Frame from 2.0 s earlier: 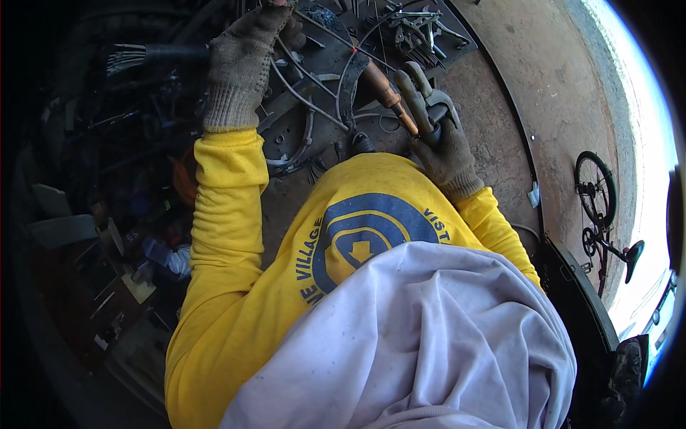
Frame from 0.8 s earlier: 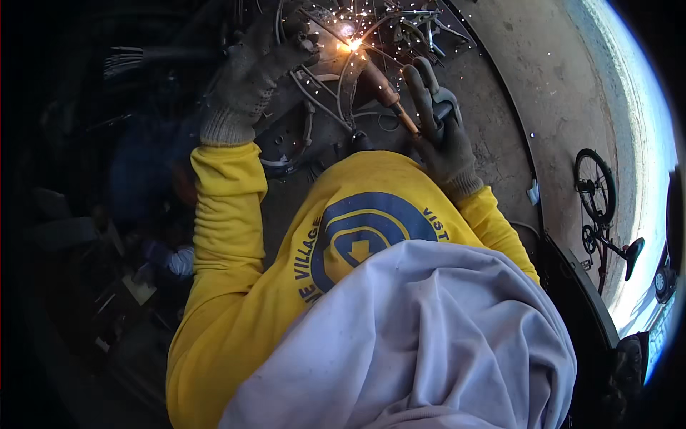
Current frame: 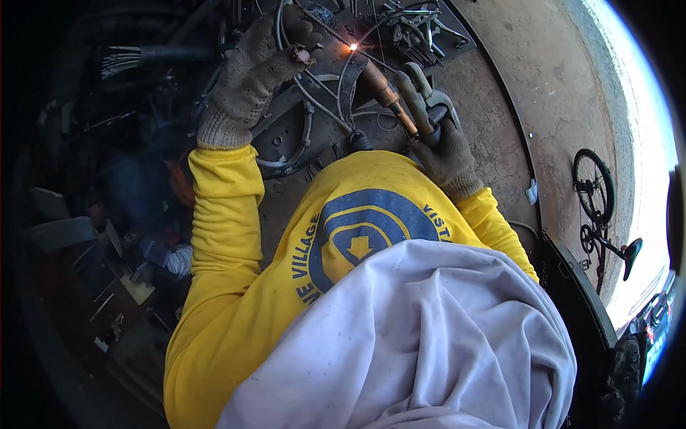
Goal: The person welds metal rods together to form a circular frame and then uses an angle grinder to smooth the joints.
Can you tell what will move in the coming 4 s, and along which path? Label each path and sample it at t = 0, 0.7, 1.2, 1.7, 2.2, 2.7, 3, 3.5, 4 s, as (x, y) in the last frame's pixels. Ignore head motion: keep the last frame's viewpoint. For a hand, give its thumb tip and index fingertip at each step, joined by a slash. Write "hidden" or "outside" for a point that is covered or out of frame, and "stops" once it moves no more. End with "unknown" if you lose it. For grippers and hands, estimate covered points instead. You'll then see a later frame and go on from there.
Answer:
welding electrode holder with rod: (421, 102) (418, 101) (423, 101) (427, 99) (424, 98) (416, 97) (432, 96) (460, 97) (461, 110)
left hand: (302, 52)/(303, 16) (308, 54)/(293, 11) (280, 65)/(283, 30) (295, 52)/(298, 16) (301, 56)/(302, 18) (270, 63)/(280, 32) (306, 55)/(305, 18) (288, 45)/(296, 20) (296, 49)/(302, 18)
right hand: (411, 143)/(427, 125) (408, 139)/(423, 111) (409, 137)/(425, 114) (411, 139)/(428, 121) (409, 139)/(427, 119) (405, 139)/(419, 113) (415, 137)/(429, 119) (435, 132)/(447, 119) (439, 147)/(449, 131)

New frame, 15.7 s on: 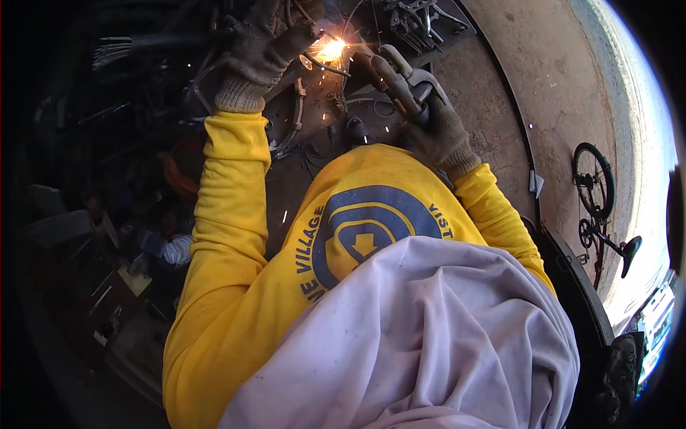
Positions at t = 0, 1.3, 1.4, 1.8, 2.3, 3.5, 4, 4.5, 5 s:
circular metal rod frame: hidden hidden hidden (329, 19) outside outside outside outside (357, 66)
welding electrode holder with rod: (405, 83) (409, 77) (414, 76) (456, 71) outside outside (558, 117) (579, 130) (552, 101)
right hand: (401, 125)/(413, 92) (403, 125)/(417, 95) (404, 126)/(418, 98) (423, 120)/(437, 96) (379, 20)/(406, 16) (457, 22)/(479, 20) (524, 114)/(534, 112) (544, 130)/(555, 124) (517, 125)/(531, 111)

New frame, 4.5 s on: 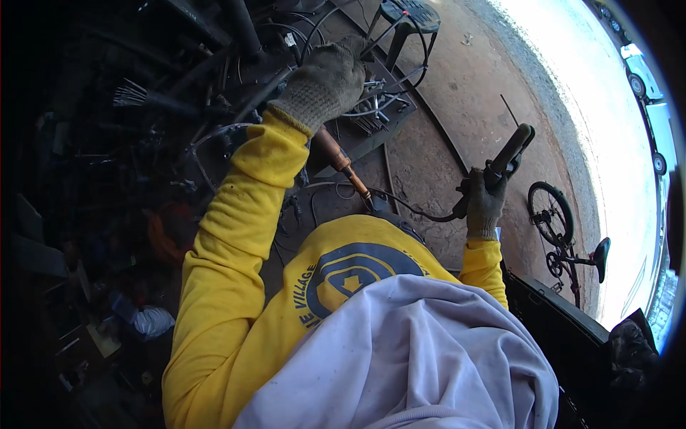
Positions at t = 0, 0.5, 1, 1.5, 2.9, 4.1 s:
circular metal rod frame: (370, 59) (316, 139) (300, 161) stops
welding electrode holder with rod: (507, 158) (476, 141) (386, 117) (365, 124) (364, 123) (359, 126)
left hand: (354, 74)/(352, 61) (321, 157)/(324, 157) (308, 175)/(295, 172) (308, 192)/(304, 179) (311, 182)/(305, 180) (310, 187)/(304, 174)
right hand: (475, 169)/(486, 161) (450, 171)/(462, 157) (402, 158)/(402, 137) (384, 161)/(382, 136) (377, 159)/(357, 136) (380, 165)/(368, 137)

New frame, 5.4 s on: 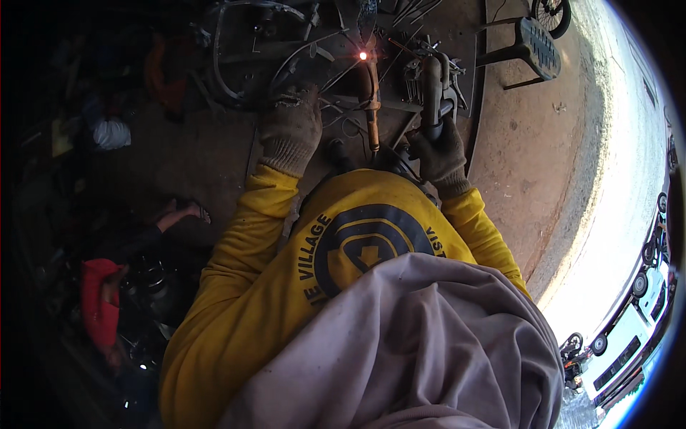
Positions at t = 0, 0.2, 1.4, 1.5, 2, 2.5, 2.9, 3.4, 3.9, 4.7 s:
circular metal rod frame: (322, 73) (322, 73) (328, 70) (333, 71) (341, 89) (343, 90) (343, 90) (343, 89) (344, 90) (348, 93)
welding electrode holder with rod: (436, 93) (428, 88) (365, 57) (371, 58) (444, 91) (423, 96) (415, 92) (413, 91) (411, 91) (421, 92)
left hand: (313, 100)/(307, 94) (315, 100)/(311, 93) (336, 121)/(286, 77) (336, 118)/(289, 73) (313, 115)/(299, 62) (314, 117)/(298, 66) (316, 120)/(298, 69) (315, 116)/(299, 65) (318, 117)/(300, 66) (323, 82)/(319, 67)
right hand: (413, 133)/(422, 117) (399, 131)/(406, 112) (338, 100)/(343, 95) (342, 104)/(348, 97) (421, 131)/(431, 121) (409, 137)/(424, 119) (404, 133)/(417, 115) (403, 133)/(415, 114) (398, 133)/(411, 111) (408, 133)/(419, 115)

